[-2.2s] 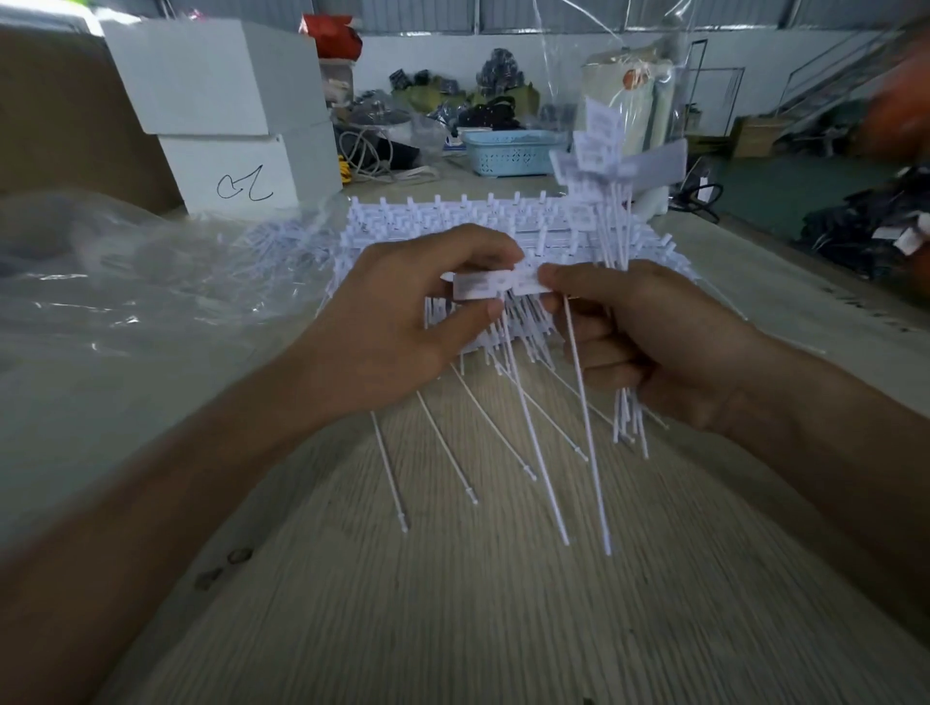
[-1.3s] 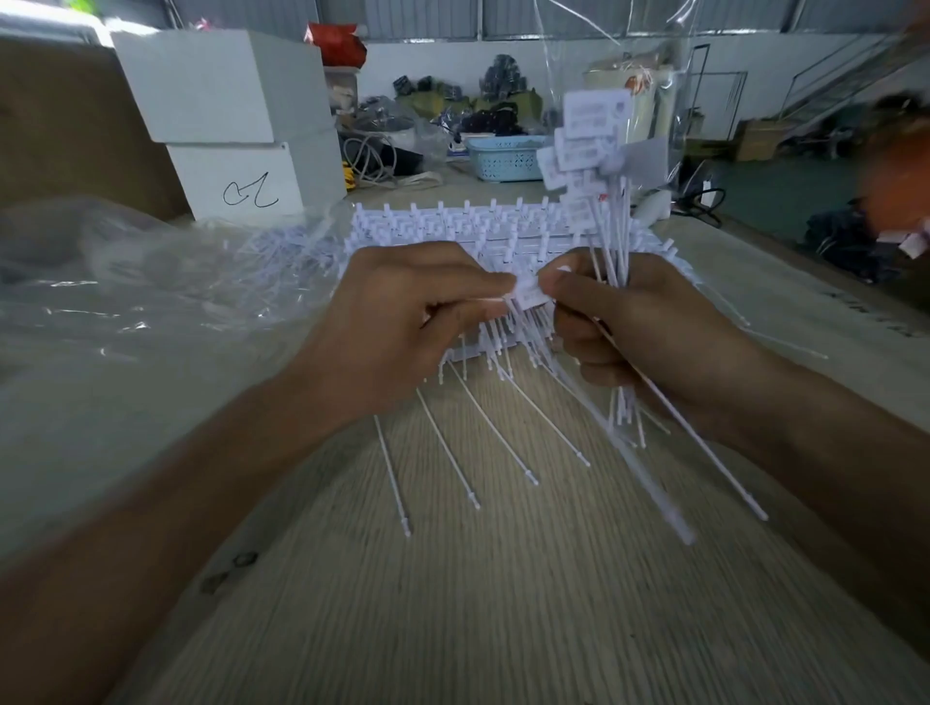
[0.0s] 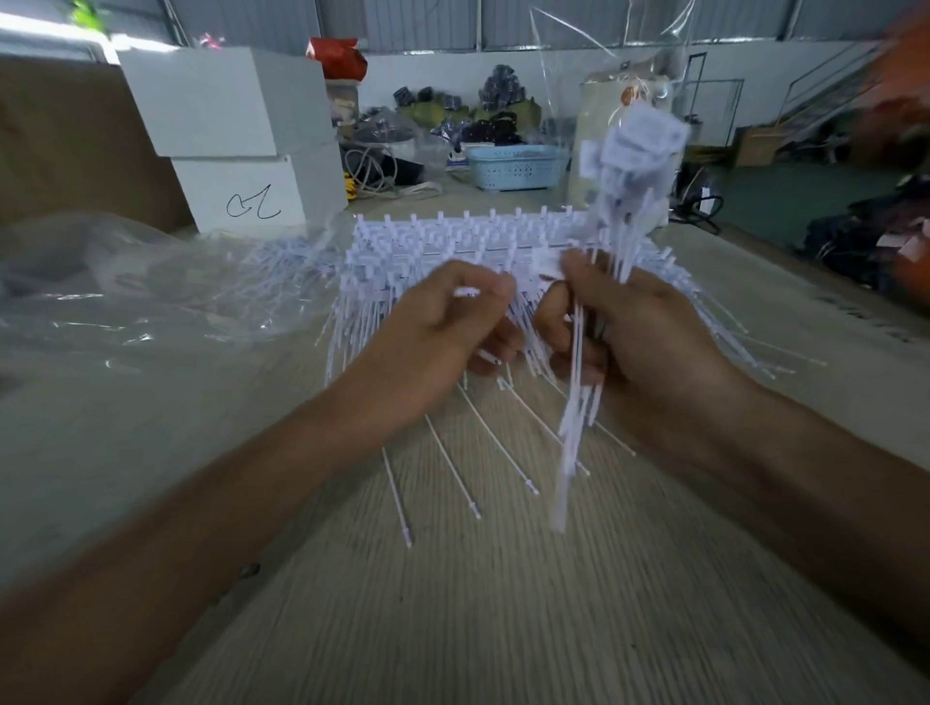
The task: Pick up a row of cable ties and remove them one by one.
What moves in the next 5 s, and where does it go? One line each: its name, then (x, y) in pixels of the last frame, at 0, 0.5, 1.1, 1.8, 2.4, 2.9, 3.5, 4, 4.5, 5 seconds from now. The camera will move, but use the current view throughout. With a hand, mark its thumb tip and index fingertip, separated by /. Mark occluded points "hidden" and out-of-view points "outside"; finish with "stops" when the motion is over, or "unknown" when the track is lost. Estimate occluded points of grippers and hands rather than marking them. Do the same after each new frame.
bunch of white cable ties: (619, 233) (642, 225) (592, 239) (365, 159) (132, 230) (155, 243) (256, 256) hidden hidden hidden
clear plastic bag: (169, 288) (169, 288) (169, 288) (169, 288) (115, 280) (128, 272) (134, 261) (152, 281) stops
left hand: (511, 286)/(509, 298) (558, 339)/(572, 391) (547, 309)/(580, 346) (313, 239)/(317, 286) (93, 289)/(110, 331) (108, 301)/(111, 332) (211, 273)/(213, 278) (220, 278)/(213, 290) (369, 223)/(375, 225) (363, 273)/(346, 275)
right hand: (561, 254)/(561, 318) (596, 222)/(539, 266) (547, 240)/(499, 233) (484, 335)/(462, 327) (259, 327)/(253, 294) (262, 174)/(256, 193) (250, 159)/(248, 172) (369, 242)/(357, 236) (631, 283)/(607, 276) (632, 284)/(608, 285)

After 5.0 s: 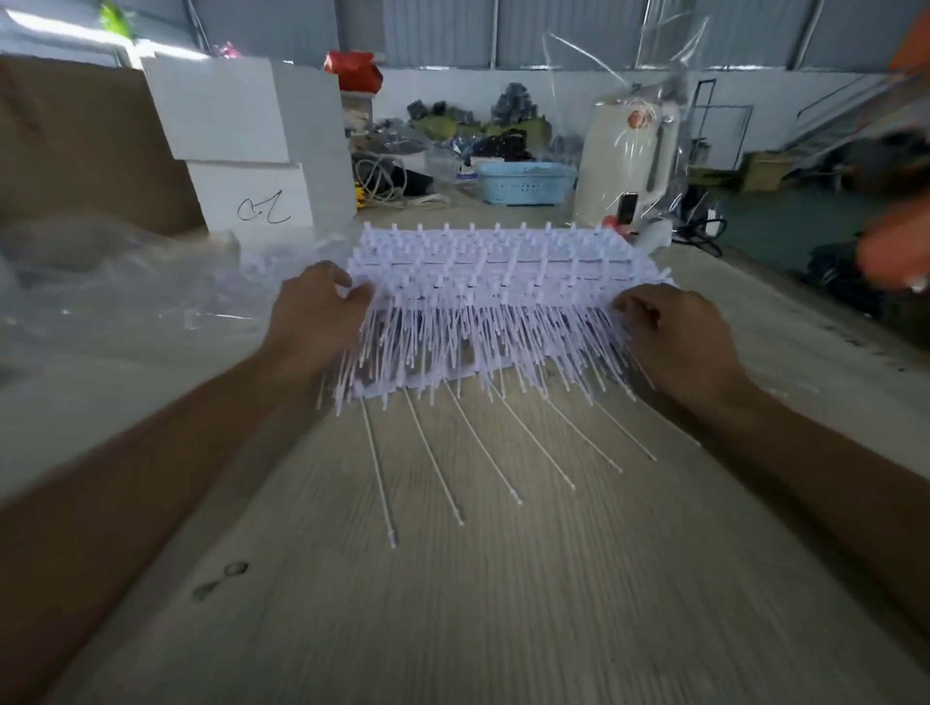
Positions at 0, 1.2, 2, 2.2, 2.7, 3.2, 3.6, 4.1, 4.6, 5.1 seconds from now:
row of white cable ties: (501, 295) (521, 269) (530, 212) (541, 200) (561, 210) (538, 283) (561, 313) (561, 254) (542, 221) (493, 156)
left hand: (369, 280)/(352, 282) (376, 272)/(366, 259) (389, 264)/(383, 269) (411, 282)/(397, 255) (409, 265)/(418, 269) (382, 239)/(384, 232) (449, 291)/(449, 285) (436, 265)/(444, 240) (447, 265)/(487, 227) (492, 313)/(507, 284)
right hand: (640, 302)/(615, 302) (685, 281)/(675, 261) (739, 238)/(732, 207) (732, 247)/(723, 221) (749, 254)/(731, 230) (884, 171)/(828, 179) (524, 308)/(508, 289) (517, 255)/(519, 218) (539, 165)/(532, 161) (509, 240)/(453, 221)

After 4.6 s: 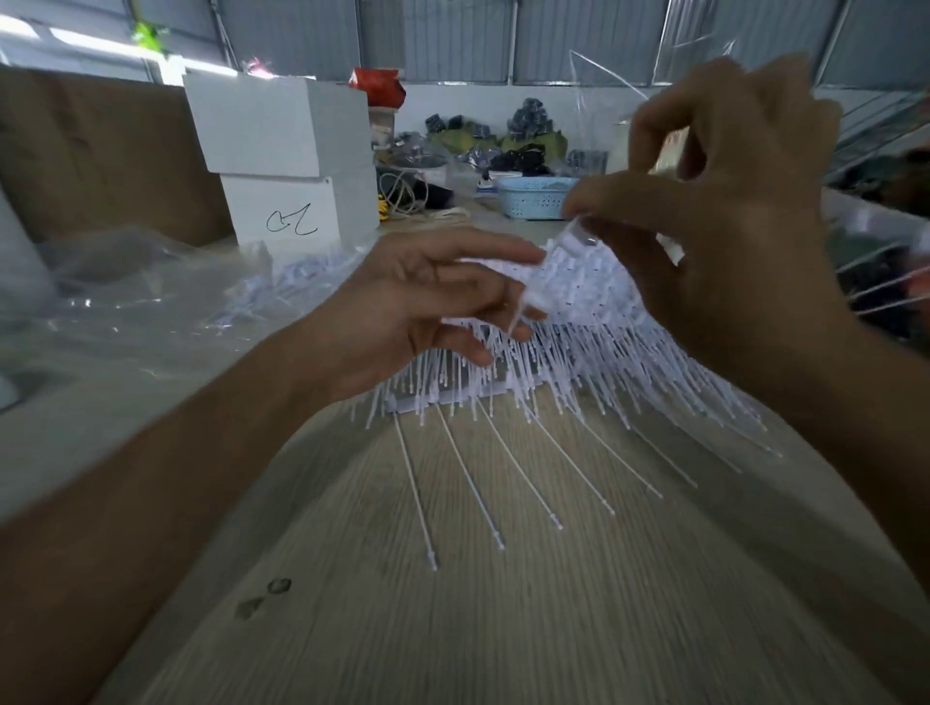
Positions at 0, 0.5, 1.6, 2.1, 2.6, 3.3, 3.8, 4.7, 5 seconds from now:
row of white cable ties: (589, 247) (542, 182) (602, 311) (596, 164) (599, 295) (583, 378) (593, 394) (616, 406) (614, 407)
bunch of white cable ties: hidden hidden hidden hidden hidden hidden hidden (421, 299) (463, 359)
left hand: (493, 289)/(533, 252) (534, 336)/(551, 308) (499, 331)/(534, 309) (368, 195)/(431, 221) (417, 234)/(442, 235) (491, 301)/(492, 306) (500, 275)/(484, 314) (467, 285)/(453, 287) (493, 258)/(512, 315)
right hand: (592, 193)/(583, 189) (559, 266)/(505, 247) (632, 253)/(585, 277) (674, 264)/(620, 233) (683, 262)/(664, 261) (520, 313)/(501, 317) (515, 314)/(508, 328) (520, 341)/(508, 344) (526, 333)/(517, 307)

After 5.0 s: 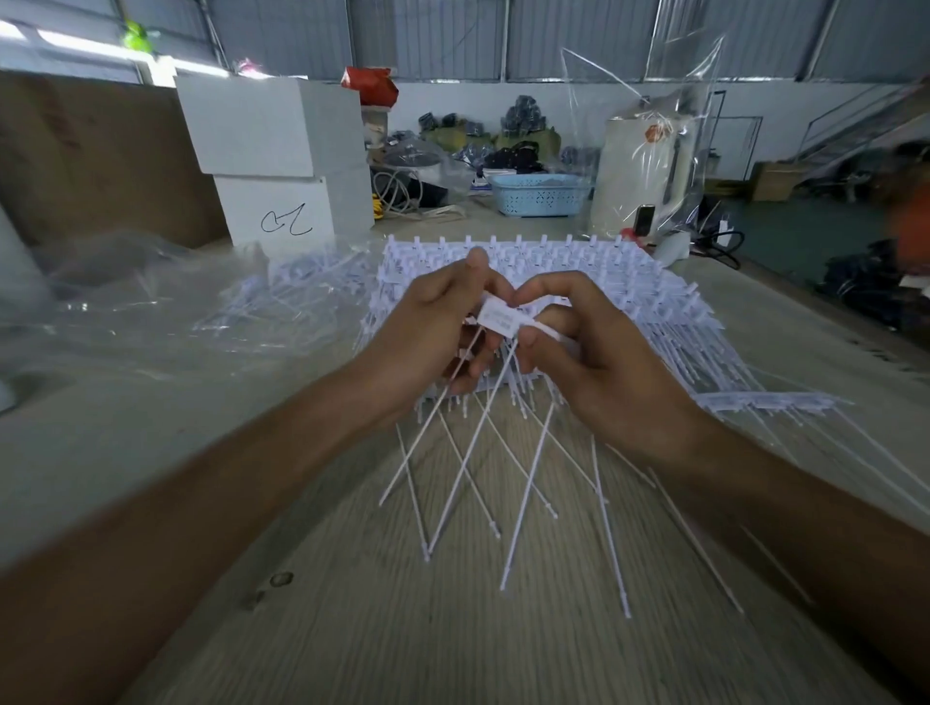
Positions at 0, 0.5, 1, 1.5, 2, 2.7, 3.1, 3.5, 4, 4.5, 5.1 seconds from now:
row of white cable ties: (610, 400) (607, 397) (615, 398) (610, 406) (614, 419) (643, 407) (647, 405) (645, 399) (642, 398) (649, 386) (654, 401)
bunch of white cable ties: (462, 356) (482, 352) (463, 360) (365, 386) (359, 390) (442, 335) (464, 324) (480, 317) (463, 287) (467, 274) (463, 274)
left hand: (489, 256)/(509, 312) (531, 303)/(520, 320) (519, 295)/(504, 331) (512, 353)/(488, 370) (517, 381)/(485, 398) (519, 317)/(500, 320) (545, 291)/(540, 330) (545, 309)/(534, 340) (536, 274)/(531, 328) (511, 248)/(560, 261) (502, 253)/(538, 297)
right hand: (523, 329)/(514, 304) (533, 329)/(536, 357) (526, 337)/(535, 363) (507, 374)/(509, 381) (534, 407)/(507, 403) (565, 361)/(538, 360) (550, 350)/(548, 333) (565, 335)/(561, 315) (554, 334)/(564, 313) (571, 317)/(590, 295) (568, 340)/(583, 314)

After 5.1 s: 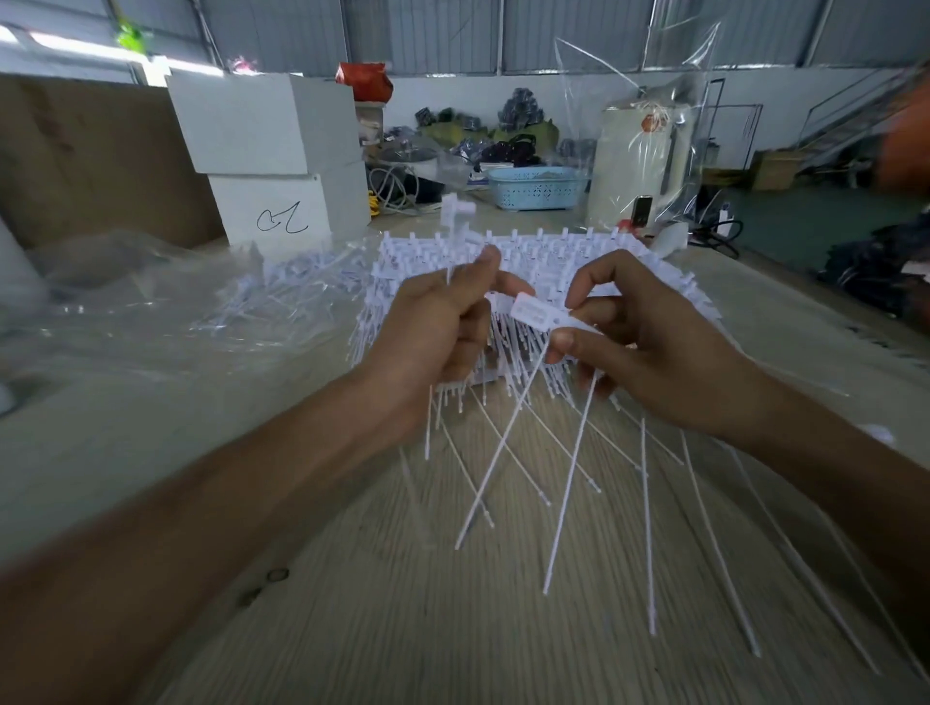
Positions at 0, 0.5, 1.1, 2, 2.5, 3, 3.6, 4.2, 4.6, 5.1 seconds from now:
row of white cable ties: (647, 392) (659, 414) (633, 384) (604, 358) (599, 363) (599, 369) (628, 349) (632, 346) (639, 369) (605, 368)
bunch of white cable ties: (453, 269) (453, 255) (473, 269) (431, 264) (437, 289) (456, 272) (455, 271) (458, 257) (481, 268) (456, 260)
left hand: (493, 246)/(529, 290) (515, 264)/(517, 286) (512, 275)/(527, 297) (459, 255)/(473, 284) (473, 270)/(461, 346) (482, 248)/(500, 316) (494, 270)/(463, 321) (500, 248)/(466, 309) (515, 277)/(486, 339) (494, 251)/(501, 310)
right hand: (560, 333)/(575, 307) (576, 336)/(566, 376) (557, 326)/(556, 345) (498, 303)/(505, 317) (500, 303)/(497, 300) (514, 293)/(527, 301) (519, 295)/(529, 297) (534, 269)/(537, 262) (562, 312)/(539, 314) (537, 303)/(523, 279)

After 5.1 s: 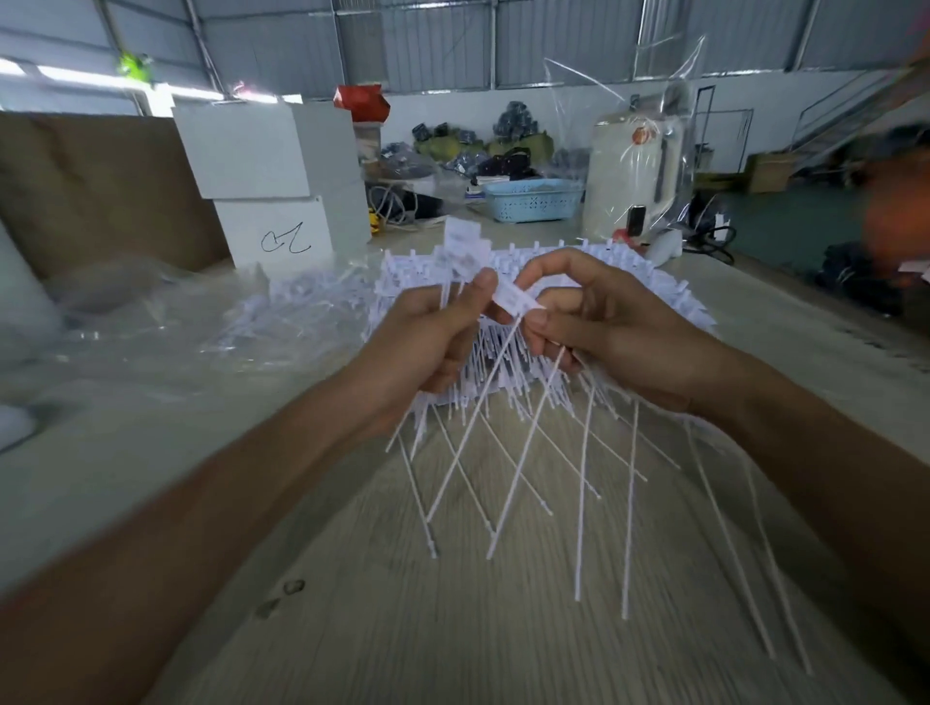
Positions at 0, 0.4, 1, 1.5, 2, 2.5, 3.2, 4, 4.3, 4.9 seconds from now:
row of white cable ties: (599, 378) (605, 391) (594, 417) (592, 412) (595, 413) (605, 415) (614, 400) (596, 398) (573, 400) (583, 398)
bunch of white cable ties: (453, 279) (471, 294) (457, 280) (466, 290) (489, 309) (491, 308) (447, 260) (453, 284) (443, 274) (479, 299)
left hand: (489, 270)/(497, 325) (514, 291)/(524, 341) (496, 279)/(466, 325) (514, 286)/(491, 342) (533, 321)/(524, 350) (520, 314)/(507, 363) (484, 266)/(490, 298) (514, 289)/(508, 320) (486, 273)/(475, 329) (539, 304)/(524, 335)
right hand: (532, 317)/(518, 295) (518, 317)/(536, 301) (500, 335)/(525, 364) (508, 329)/(533, 348) (529, 316)/(539, 337) (519, 313)/(536, 338) (533, 331)/(500, 336) (517, 333)/(533, 357) (500, 337)/(514, 345) (527, 309)/(541, 320)

